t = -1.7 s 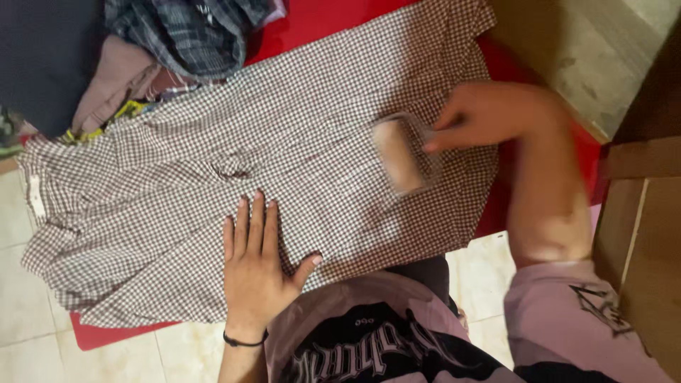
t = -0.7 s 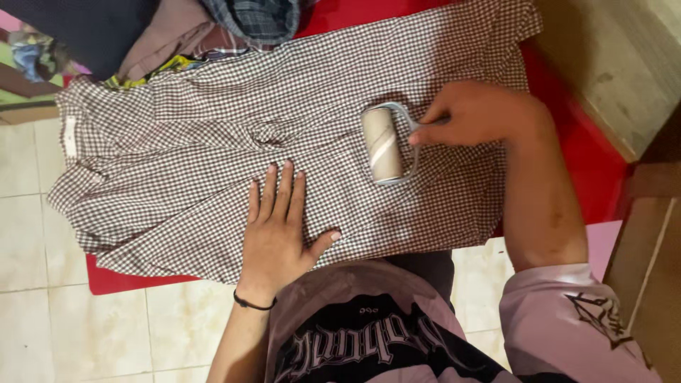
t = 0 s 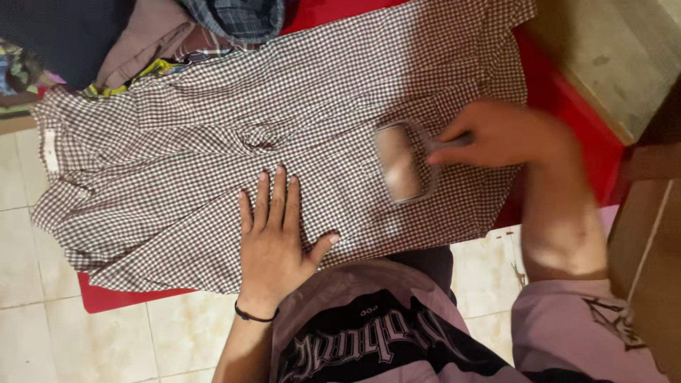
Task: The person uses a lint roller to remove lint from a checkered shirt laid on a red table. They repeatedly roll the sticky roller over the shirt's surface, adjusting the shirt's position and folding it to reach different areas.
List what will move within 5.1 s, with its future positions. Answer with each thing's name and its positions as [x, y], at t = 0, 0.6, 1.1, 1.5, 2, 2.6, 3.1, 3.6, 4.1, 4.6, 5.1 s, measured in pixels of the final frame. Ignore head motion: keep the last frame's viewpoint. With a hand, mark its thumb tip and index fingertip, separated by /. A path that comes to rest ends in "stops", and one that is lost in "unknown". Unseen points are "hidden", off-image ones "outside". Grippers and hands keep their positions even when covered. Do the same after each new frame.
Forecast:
lint roller with grey handle: [410, 161] [426, 161] [396, 175] [360, 165] [297, 173] [173, 238] [129, 253] [148, 254] [331, 195] [371, 195] [377, 191]
left hand: [338, 234]/[289, 182] [337, 235]/[287, 185] [322, 236]/[281, 192] [239, 244]/[206, 220] [206, 276]/[148, 252] [119, 291]/[91, 287] [124, 289]/[112, 283] [119, 284]/[109, 284] [210, 243]/[199, 239] [261, 226]/[248, 214] [340, 220]/[328, 192]
right hand: [436, 163]/[441, 158] [454, 163]/[448, 161] [419, 181]/[423, 177] [384, 168]/[396, 162] [310, 178]/[321, 173] [196, 241]/[190, 223] [152, 259]/[178, 234] [167, 263]/[198, 245] [347, 210]/[367, 199] [394, 203]/[400, 199] [401, 203]/[404, 201]

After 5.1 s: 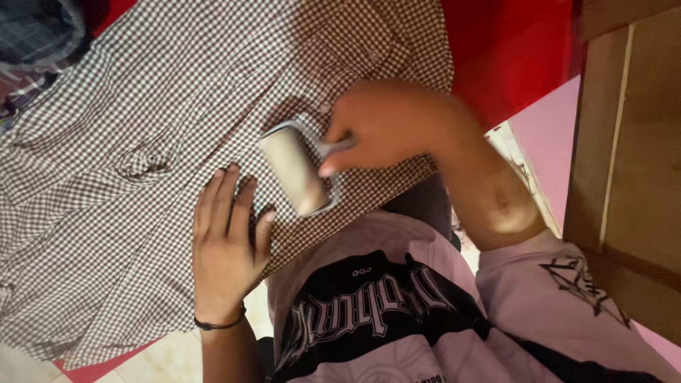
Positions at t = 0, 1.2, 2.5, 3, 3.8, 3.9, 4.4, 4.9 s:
lint roller with grey handle: [303, 165] [387, 134] [428, 127] [408, 133] [329, 168] [337, 164] [377, 163] [359, 168]
left hand: [273, 210]/[249, 183] [289, 217]/[246, 183] [284, 218]/[245, 185] [284, 219]/[244, 184] [279, 218]/[239, 184] [279, 218]/[239, 184] [277, 219]/[241, 188] [276, 224]/[240, 190]
right hand: [331, 172]/[338, 164] [421, 137]/[428, 123] [451, 137]/[469, 123] [436, 145]/[447, 127] [357, 166]/[387, 154] [363, 163]/[384, 150] [406, 170]/[412, 143] [389, 177]/[407, 161]

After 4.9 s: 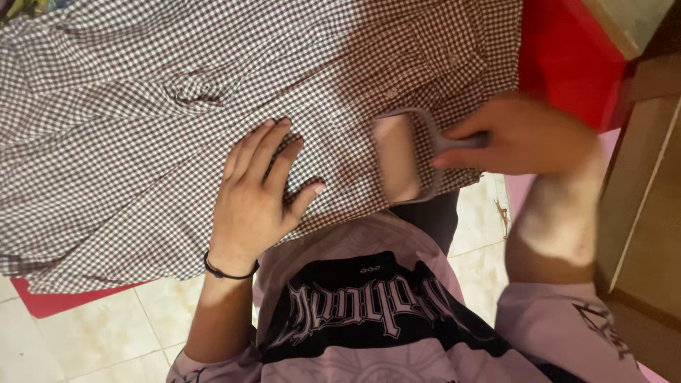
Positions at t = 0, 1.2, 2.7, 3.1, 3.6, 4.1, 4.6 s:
lint roller with grey handle: [410, 154] [237, 206] [77, 267] [7, 267] outside [40, 243] [106, 206]
left hand: [325, 185]/[297, 142] [35, 253]/[1, 246] [18, 288]/[0, 287] [18, 290]/outside [20, 293]/[2, 292] [24, 297]/[5, 299] [20, 295]/[2, 305]
right hand: [441, 168]/[457, 159] [264, 210]/[271, 197] [91, 282]/[137, 253] [30, 272]/[81, 245] [27, 263]/[77, 233] [70, 257]/[102, 230] [127, 223]/[165, 200]

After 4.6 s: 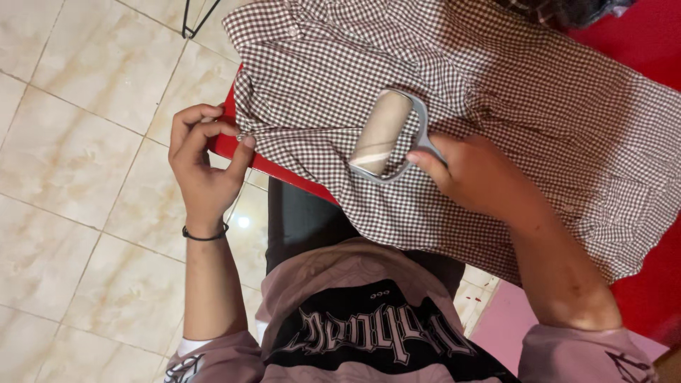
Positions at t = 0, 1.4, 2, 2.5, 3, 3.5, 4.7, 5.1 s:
lint roller with grey handle: [393, 136] [430, 126] [410, 113] [418, 114] [489, 159] [560, 203] outside outside
left hand: [250, 136]/[236, 132] [243, 131]/[236, 134] [235, 126]/[230, 126] [379, 167]/[362, 114] [416, 184]/[410, 136] [447, 216]/[439, 146] [654, 251]/outside [633, 260]/[669, 246]
right hand: [409, 158]/[426, 164] [451, 146]/[466, 165] [427, 132]/[447, 153] [437, 134]/[459, 152] [508, 179]/[520, 198] [580, 216]/[581, 233] [673, 257]/outside outside

